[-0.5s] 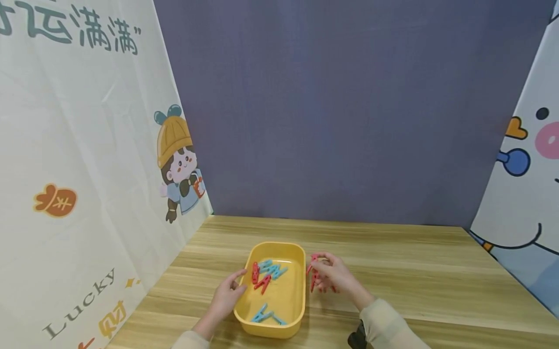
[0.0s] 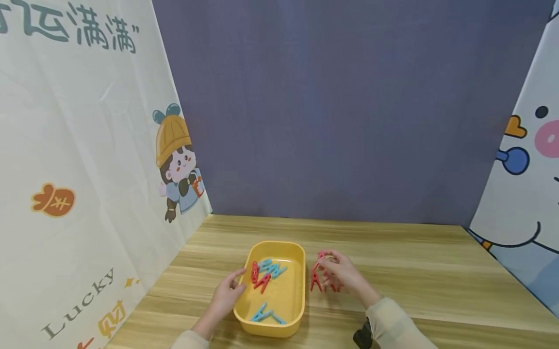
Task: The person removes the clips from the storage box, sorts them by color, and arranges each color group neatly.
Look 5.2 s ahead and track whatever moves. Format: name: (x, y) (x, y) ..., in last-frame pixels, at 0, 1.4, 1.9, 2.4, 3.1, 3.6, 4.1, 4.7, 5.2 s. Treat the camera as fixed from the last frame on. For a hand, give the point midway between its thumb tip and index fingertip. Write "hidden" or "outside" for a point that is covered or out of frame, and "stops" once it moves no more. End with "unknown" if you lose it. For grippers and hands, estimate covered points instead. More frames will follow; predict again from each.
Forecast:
red clothespin: (320, 259) (337, 260) (342, 263) (347, 266) (353, 269) (354, 272) (356, 276) (357, 278) (358, 280)
right hand: (322, 260) (340, 259) (345, 261) (350, 263) (356, 267) (357, 271) (359, 275) stops

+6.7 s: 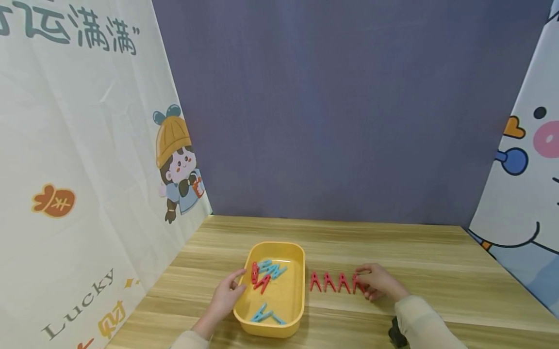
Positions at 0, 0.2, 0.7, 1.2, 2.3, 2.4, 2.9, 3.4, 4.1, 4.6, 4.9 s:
right hand: (360, 278) (361, 275) (360, 265) (351, 256) (323, 245) (321, 246) (311, 248) (300, 251) (287, 259) (279, 268) (276, 271)

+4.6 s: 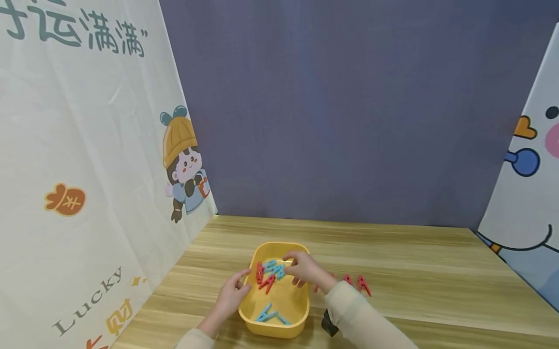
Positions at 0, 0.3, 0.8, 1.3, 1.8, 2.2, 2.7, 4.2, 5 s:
right hand: (284, 268) (281, 272) (275, 276) (271, 280) (270, 284) (269, 284) (269, 285) (267, 288) (268, 276)

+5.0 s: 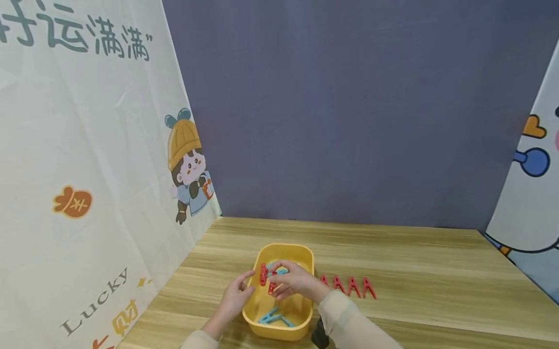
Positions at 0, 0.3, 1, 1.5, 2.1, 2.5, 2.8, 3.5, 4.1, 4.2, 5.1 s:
red clothespin: (273, 284) (276, 277) (283, 269) (292, 264) (309, 259) (318, 257) (322, 257) (330, 258) (342, 257) (344, 257) (363, 257)
right hand: (272, 277) (276, 274) (285, 267) (295, 262) (312, 258) (322, 256) (325, 255) (334, 254) (346, 254) (348, 254) (369, 255)

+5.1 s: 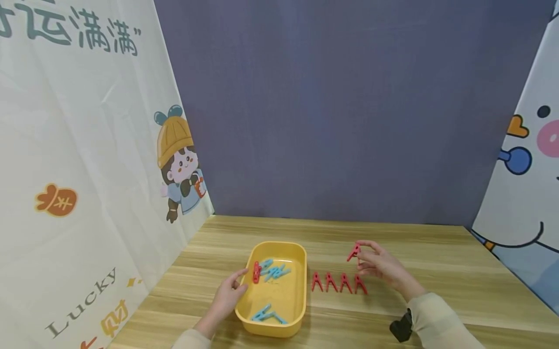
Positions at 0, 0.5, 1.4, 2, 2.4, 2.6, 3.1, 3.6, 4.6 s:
red clothespin: (355, 252) (364, 253) (372, 260) (376, 267) (375, 273) (374, 276) (374, 282) stops
right hand: (362, 250) (370, 251) (378, 257) (381, 265) (380, 272) (379, 275) (378, 281) (379, 282) (365, 253)

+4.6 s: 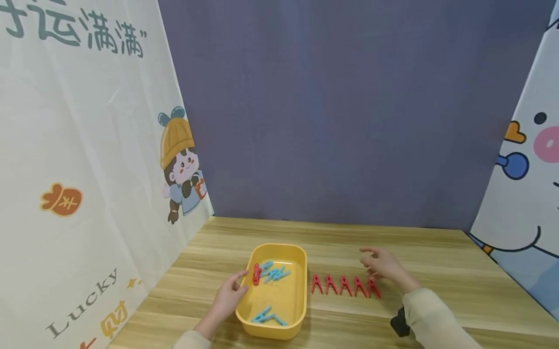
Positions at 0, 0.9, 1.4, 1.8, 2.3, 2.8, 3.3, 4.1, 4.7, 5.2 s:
right hand: (364, 258) (321, 247) (315, 247) (311, 248) (306, 248) (301, 249) (295, 251) (281, 258) (272, 267) (263, 273)

